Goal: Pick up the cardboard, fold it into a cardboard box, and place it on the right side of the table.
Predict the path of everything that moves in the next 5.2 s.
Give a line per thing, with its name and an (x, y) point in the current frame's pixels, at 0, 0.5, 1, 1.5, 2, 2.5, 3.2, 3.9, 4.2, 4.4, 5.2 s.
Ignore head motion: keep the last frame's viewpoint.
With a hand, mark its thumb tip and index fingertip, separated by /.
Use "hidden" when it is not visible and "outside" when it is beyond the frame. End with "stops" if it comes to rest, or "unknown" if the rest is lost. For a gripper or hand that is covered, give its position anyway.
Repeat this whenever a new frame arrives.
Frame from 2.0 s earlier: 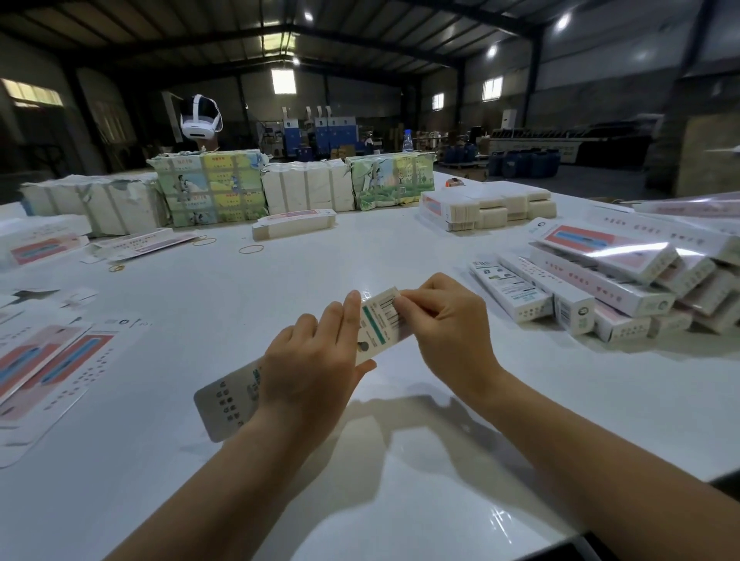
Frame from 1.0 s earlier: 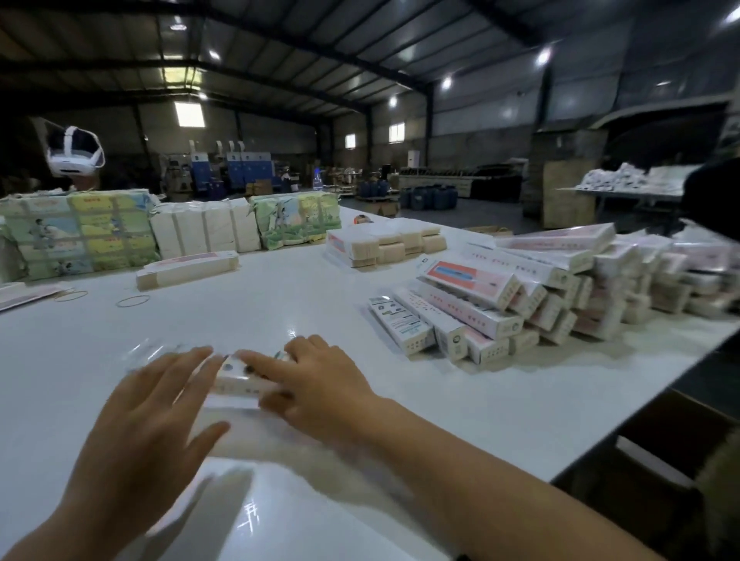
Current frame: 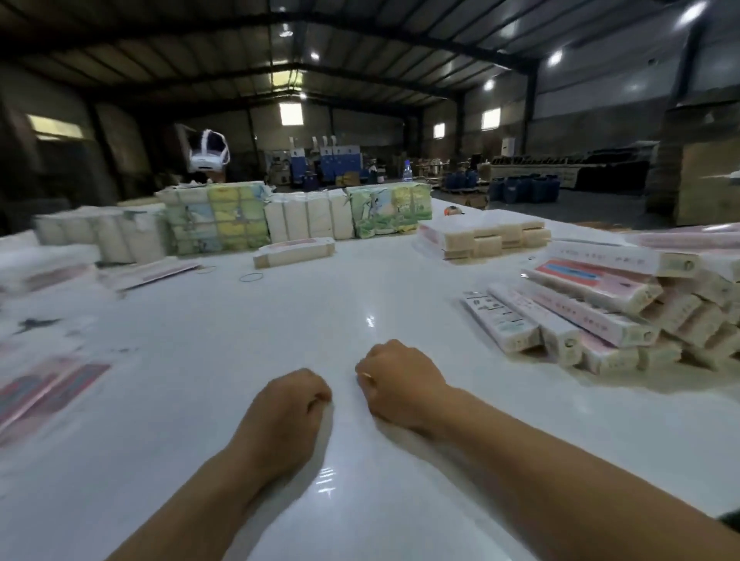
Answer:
white and pink cardboard box: hidden hidden outside (134, 360) (313, 383) (307, 367) (306, 375) (286, 376) (285, 370) (281, 378) (277, 388)
left hand: (311, 396)/(327, 401) (161, 352)/(156, 341) (3, 409)/outside (124, 328)/(135, 318) (299, 347)/(311, 347) (357, 394)/(324, 318) (356, 408)/(328, 329) (346, 379)/(310, 349) (339, 368)/(305, 332) (354, 377)/(321, 334) (354, 369)/(319, 344)
right hand: (367, 372)/(369, 376) (374, 390)/(364, 386) (377, 391)/(369, 387) (356, 377)/(347, 374) (377, 328)/(359, 348) (372, 330)/(344, 335) (355, 360)/(338, 347) (372, 337)/(361, 339) (363, 342)/(357, 320) (358, 344)/(343, 331) (351, 342)/(361, 296)

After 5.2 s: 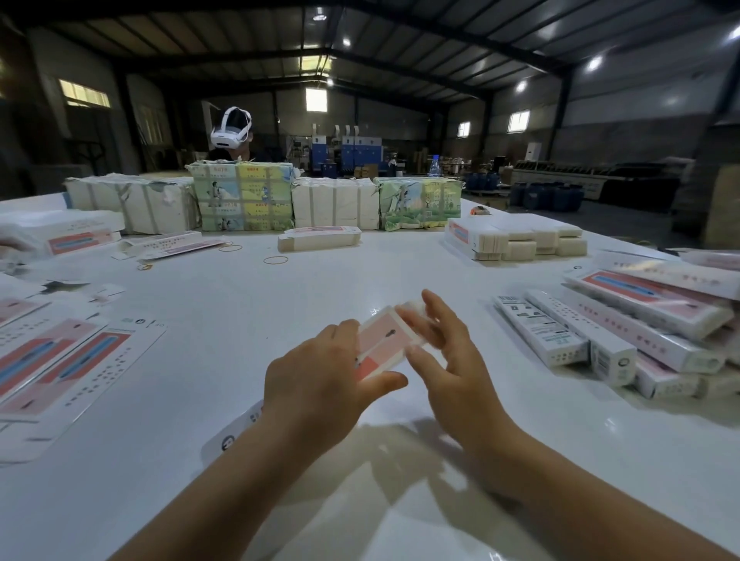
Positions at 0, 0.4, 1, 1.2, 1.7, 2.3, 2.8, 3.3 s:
white and pink cardboard box: (321, 379) (327, 384) (315, 393) (319, 386) (317, 387) (315, 394) (315, 396) (735, 170)
left hand: (405, 368)/(364, 336) (411, 380)/(366, 340) (409, 379)/(367, 313) (409, 380)/(364, 325) (397, 402)/(352, 338) (407, 393)/(361, 344) (375, 422)/(369, 366) (365, 400)/(383, 391)
right hand: (403, 339)/(420, 290) (409, 348)/(400, 332) (407, 332)/(391, 330) (418, 318)/(398, 315) (419, 342)/(388, 336) (402, 348)/(393, 311) (375, 404)/(363, 340) (714, 197)/(726, 167)

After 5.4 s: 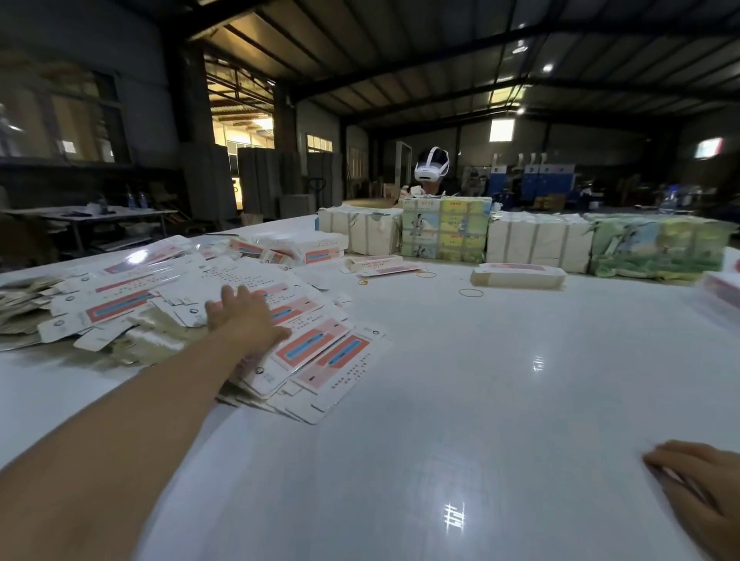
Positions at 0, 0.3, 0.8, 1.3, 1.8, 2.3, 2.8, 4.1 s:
white and pink cardboard box: (275, 315) (278, 318) (572, 421) (605, 444) (599, 458) (605, 428) (598, 440) (539, 467)
left hand: (291, 332)/(255, 311) (286, 333)/(241, 301) (565, 418)/(577, 403) (720, 531)/(650, 375) outside/(651, 409) (681, 470)/(617, 386) (683, 490)/(636, 404) (702, 500)/(636, 403)
right hand: (609, 386)/(610, 404) (619, 442)/(622, 468) (720, 411)/(689, 414) (709, 421)/(676, 420) (719, 479)/(680, 452) outside (707, 458)/(666, 434) (676, 454)/(645, 411)

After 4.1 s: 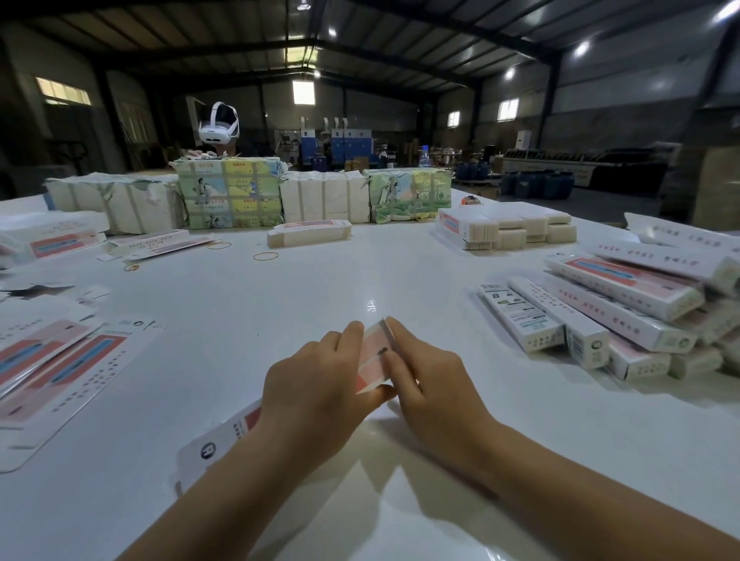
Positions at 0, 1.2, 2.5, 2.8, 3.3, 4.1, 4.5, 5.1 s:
white and pink cardboard box: (295, 399) (293, 399) (656, 229) (652, 235) hidden hidden hidden (583, 294)
white and pink cardboard box: hidden hidden hidden hidden outside hidden hidden (348, 318)
left hand: (403, 373)/(364, 316) (376, 392)/(344, 335) (376, 395)/(384, 385) (385, 395)/(381, 384) (371, 385)/(371, 379) unknown
right hand: (388, 346)/(372, 320) (386, 353)/(373, 349) (696, 237)/(699, 212) (696, 237)/(712, 199) (393, 366)/(383, 366) unknown

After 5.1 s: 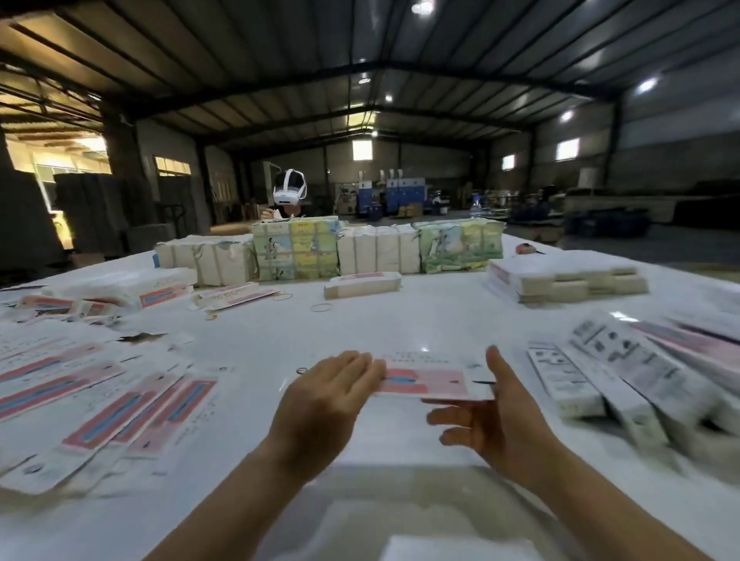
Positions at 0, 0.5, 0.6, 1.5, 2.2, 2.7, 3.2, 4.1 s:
white and pink cardboard box: (393, 377) (374, 416) (372, 420) (357, 429) (370, 425) (362, 441) (351, 458) (346, 462)
left hand: (366, 388)/(373, 364) (432, 450)/(395, 373) (437, 451)/(397, 372) (416, 443)/(387, 385) (424, 427)/(396, 373) (432, 423)/(404, 390) (435, 439)/(400, 394) (421, 456)/(385, 391)
right hand: (471, 352)/(427, 384) (443, 390)/(414, 395) (452, 404)/(413, 393) (451, 394)/(440, 392) (439, 397)/(428, 383) (436, 412)/(440, 351) (428, 415)/(428, 391) (440, 391)/(422, 387)

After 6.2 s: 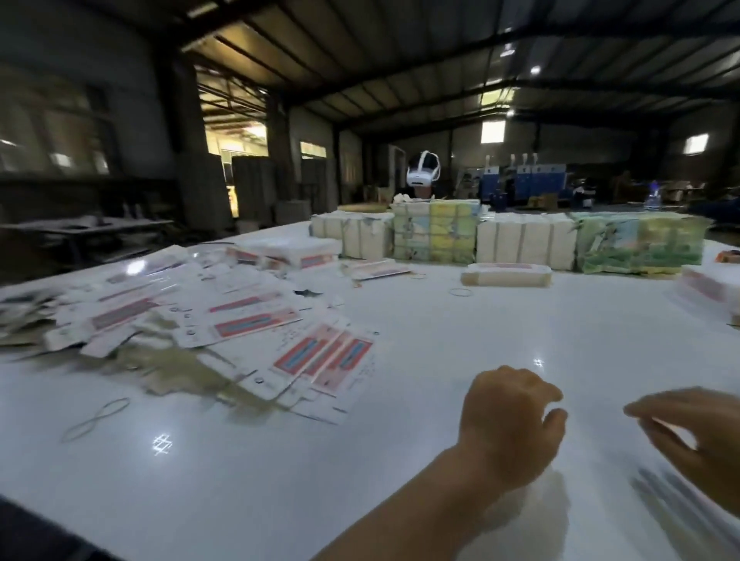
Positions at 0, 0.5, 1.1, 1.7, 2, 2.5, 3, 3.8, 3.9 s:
white and pink cardboard box: (240, 324) (236, 321) (264, 303) (594, 409) (605, 407) (594, 437) (583, 450) (597, 446) (588, 446)
left hand: (555, 405)/(551, 389) (314, 312)/(304, 297) (284, 317)/(292, 306) (508, 432)/(572, 368) (558, 439)/(577, 374) (635, 462)/(569, 373) (635, 471)/(554, 383) (660, 486)/(576, 386) (668, 478)/(577, 400)

